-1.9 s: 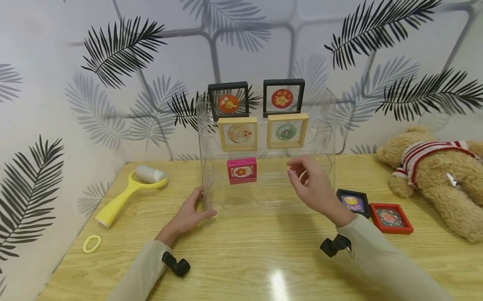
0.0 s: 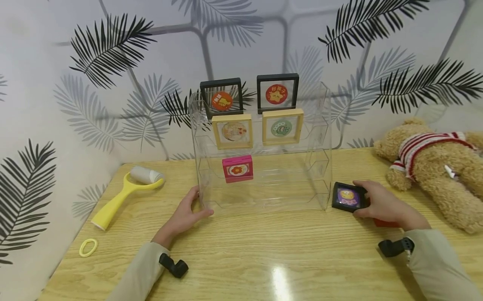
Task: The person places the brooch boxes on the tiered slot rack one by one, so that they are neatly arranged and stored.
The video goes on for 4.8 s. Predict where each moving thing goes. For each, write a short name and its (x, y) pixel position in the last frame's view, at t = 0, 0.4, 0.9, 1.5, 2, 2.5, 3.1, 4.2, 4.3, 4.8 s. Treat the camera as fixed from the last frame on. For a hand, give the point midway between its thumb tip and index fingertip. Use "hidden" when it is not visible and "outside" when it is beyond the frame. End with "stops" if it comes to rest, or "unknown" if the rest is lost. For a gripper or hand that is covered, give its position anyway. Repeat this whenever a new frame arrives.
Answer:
black brooch box with purple badge: (349, 197) (350, 182) (353, 173) (364, 148) (317, 147) (286, 158) (281, 166) stops
right hand: (345, 194) (345, 183) (350, 173) (370, 151) (328, 146) (294, 154) (297, 156) (365, 198) (370, 201) (379, 206)

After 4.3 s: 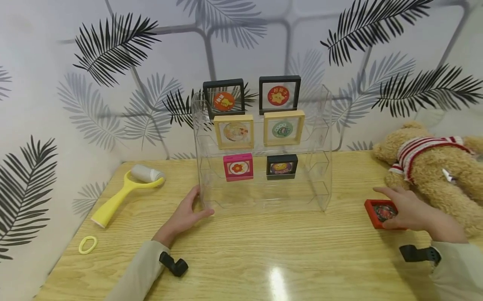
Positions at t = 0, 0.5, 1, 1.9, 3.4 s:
red brooch box: (385, 214) (384, 212) (375, 187) (324, 177) (246, 194)
right hand: (368, 203) (377, 209) (364, 185) (320, 175) (252, 188)

